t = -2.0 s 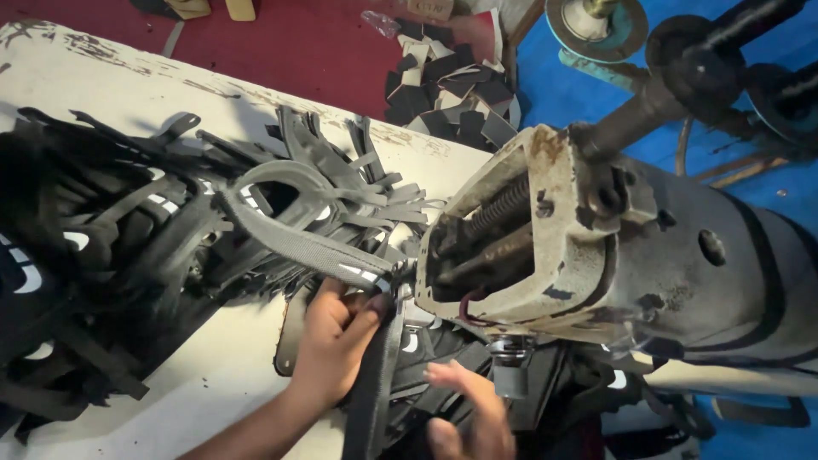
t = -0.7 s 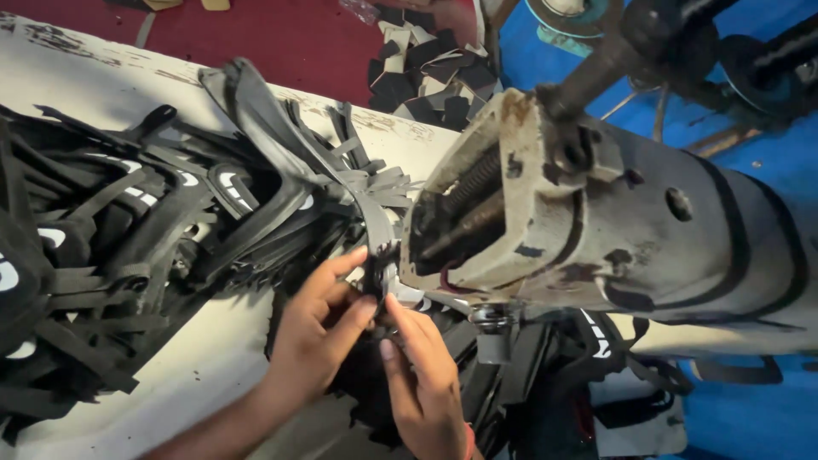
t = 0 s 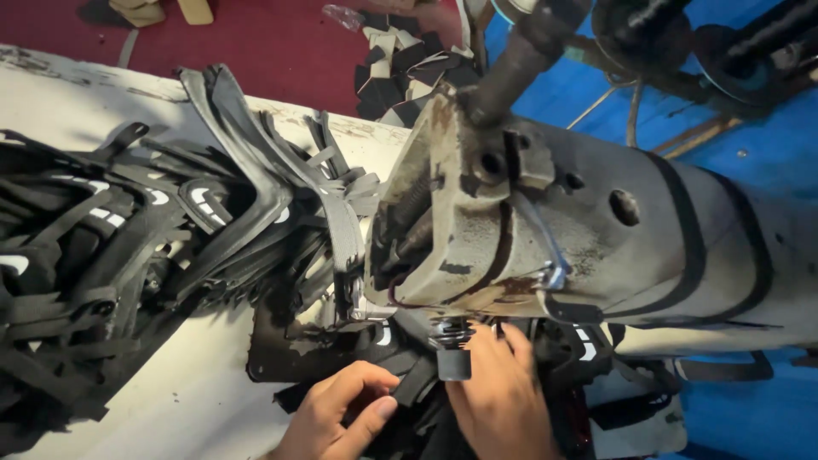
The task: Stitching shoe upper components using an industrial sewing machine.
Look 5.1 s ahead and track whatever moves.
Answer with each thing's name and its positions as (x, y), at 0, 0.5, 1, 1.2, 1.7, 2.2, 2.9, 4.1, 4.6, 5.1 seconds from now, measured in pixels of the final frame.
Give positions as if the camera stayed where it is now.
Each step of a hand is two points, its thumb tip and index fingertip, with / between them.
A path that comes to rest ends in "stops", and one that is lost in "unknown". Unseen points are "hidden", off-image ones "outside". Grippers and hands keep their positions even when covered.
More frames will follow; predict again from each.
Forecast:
black V-shaped strap with white logo: (428, 381) (349, 414) (361, 403) (353, 407) (348, 405) (347, 376) (357, 270) (345, 262) (341, 276) (337, 287)
dark sewing machine lever: (726, 369) (726, 369) (726, 369) (726, 369) (726, 369) (726, 369) (726, 369) hidden (706, 372) (732, 377)
left hand: (384, 406)/(387, 386) (343, 417)/(358, 392) (359, 359)/(360, 328) (349, 343)/(351, 316) (345, 334)/(337, 287) (331, 413)/(339, 339) (339, 304)/(348, 252) (354, 293)/(359, 269) (348, 312)/(357, 285) (357, 318)/(355, 296)
right hand: (451, 374)/(460, 340) (384, 443)/(404, 410) (375, 377)/(384, 332) (368, 365)/(374, 328) (365, 354)/(369, 310) (361, 354)/(367, 304) (369, 348)/(366, 308) unknown

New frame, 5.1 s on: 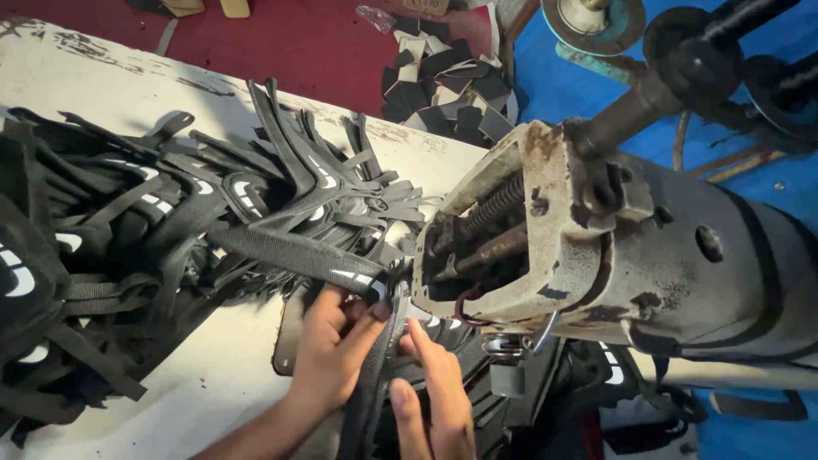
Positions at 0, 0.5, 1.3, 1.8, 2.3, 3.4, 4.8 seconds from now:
black V-shaped strap with white logo: (366, 282) (365, 255) (359, 231) (334, 233) stops
black V-shaped strap with white logo: hidden (610, 357) (610, 357) (611, 356) (567, 395) (387, 392) (368, 401)
left hand: (382, 314)/(380, 293) (369, 353)/(364, 330) (371, 317)/(368, 272) (550, 401)/(560, 341) (427, 423)/(466, 379) (380, 396)/(384, 377) (365, 344)/(362, 292)
right hand: (406, 382)/(426, 329) (394, 351)/(400, 304) (427, 408)/(452, 370) (564, 405)/(609, 390) outside/(502, 438) (390, 416)/(404, 395) (393, 354)/(400, 305)

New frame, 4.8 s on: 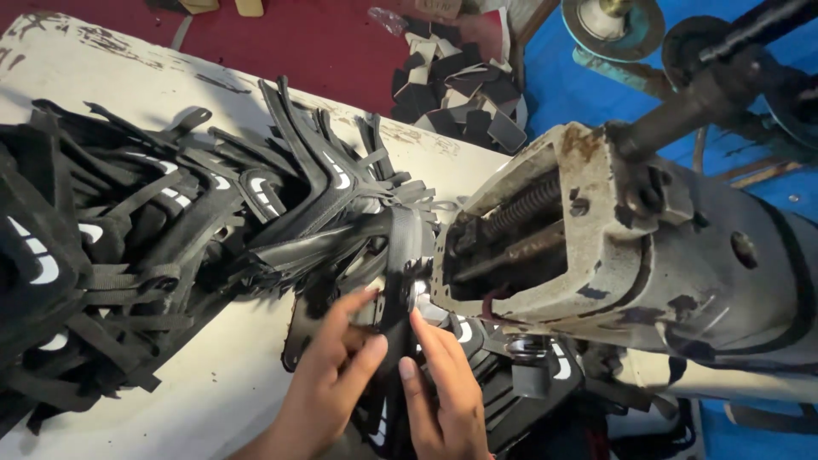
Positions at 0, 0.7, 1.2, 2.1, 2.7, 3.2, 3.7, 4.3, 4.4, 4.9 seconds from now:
black V-shaped strap with white logo: (386, 409) (391, 343) (385, 279) (405, 267) (390, 284) (379, 291) (406, 269) (395, 270) (394, 273) (387, 296)
left hand: (380, 350)/(376, 297) (375, 372)/(379, 305) (391, 322)/(398, 280) (393, 303)/(401, 284) (390, 311)/(402, 285) (389, 314)/(393, 300) (405, 305)/(403, 294) (393, 302)/(404, 278) (393, 300)/(405, 275) (391, 338)/(388, 321)
right hand: (409, 361)/(416, 312) (407, 363)/(416, 315) (425, 346)/(424, 310) (418, 362)/(423, 321) (419, 361)/(431, 316) (422, 369)/(437, 319) unknown

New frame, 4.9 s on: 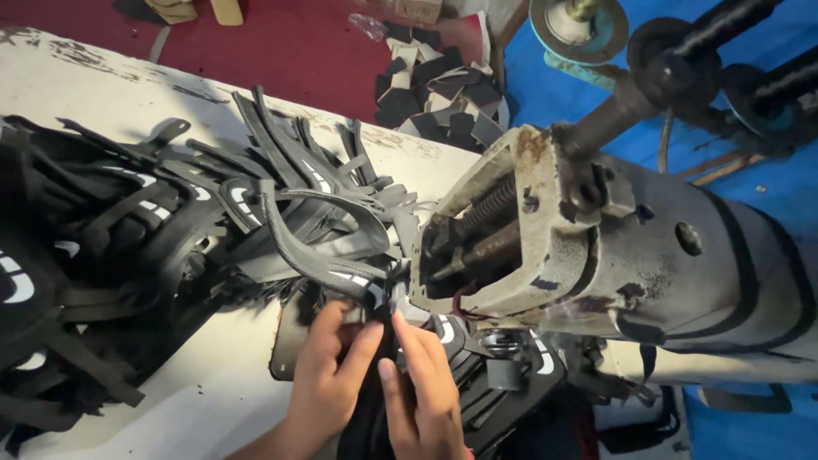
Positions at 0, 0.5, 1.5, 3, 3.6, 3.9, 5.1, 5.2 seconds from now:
black V-shaped strap with white logo: (363, 284) (362, 249) (356, 168) stops
black V-shaped strap with white logo: hidden hidden (449, 358) (377, 399) (376, 332) (381, 259) (374, 258) (374, 252)
left hand: (374, 331)/(371, 315) (368, 401)/(359, 372) (419, 422)/(424, 388) (363, 396)/(355, 355) (365, 355)/(373, 298) (365, 308)/(375, 266) (380, 293)/(388, 282) (381, 291)/(390, 275)
right hand: (388, 366)/(405, 314) (393, 364)/(399, 320) (468, 378)/(483, 342) (396, 355)/(398, 312) (390, 360)/(396, 315) (393, 352)/(392, 318) unknown

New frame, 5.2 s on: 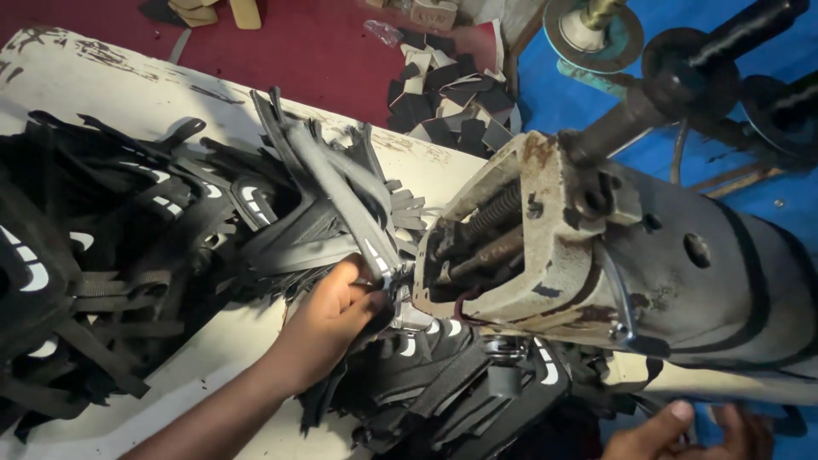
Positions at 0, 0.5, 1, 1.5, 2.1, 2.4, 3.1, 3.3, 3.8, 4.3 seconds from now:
black V-shaped strap with white logo: (378, 262) (374, 268) (382, 285) (376, 287) (363, 309) (356, 305) (351, 264) (348, 255) (329, 250) (329, 250)
dark sewing machine lever: (749, 420) (724, 423) (739, 428) (750, 427) stops
left hand: (384, 302)/(394, 286) (379, 310)/(388, 289) (370, 315)/(378, 310) (369, 316)/(382, 309) (375, 348)/(370, 324) (367, 363)/(365, 326) (370, 350)/(366, 312) (375, 297)/(380, 259) (435, 402)/(439, 377) outside/(413, 402)
right hand: (678, 410)/(714, 407) (646, 410)/(685, 415) (652, 407)/(703, 417) (663, 408)/(722, 419) (436, 399)/(461, 354) (386, 376)/(397, 327) (390, 366)/(391, 324) (392, 364)/(393, 320) (514, 358)/(534, 345) outside/(483, 451)

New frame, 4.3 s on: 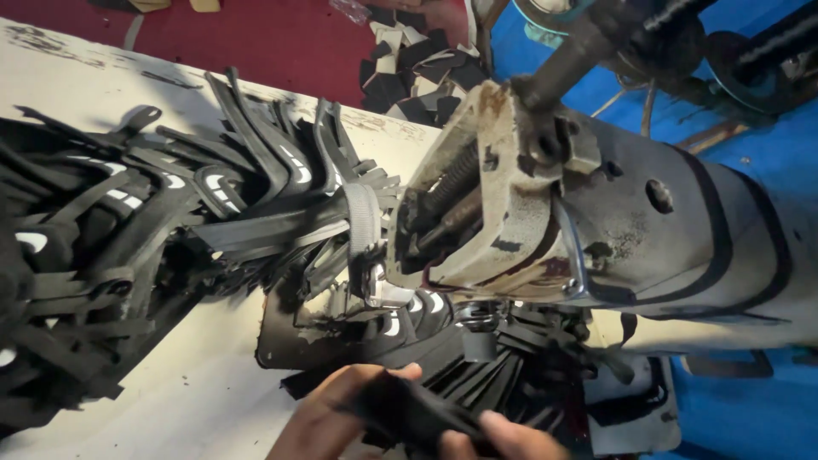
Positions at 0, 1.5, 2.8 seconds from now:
black V-shaped strap with white logo: (415, 411) (354, 367) (339, 260)
left hand: (390, 438)/(396, 375) (342, 395)/(344, 341) (354, 295)/(357, 274)
right hand: (468, 438)/(474, 423) (373, 347)/(376, 302) (502, 375)/(513, 350)

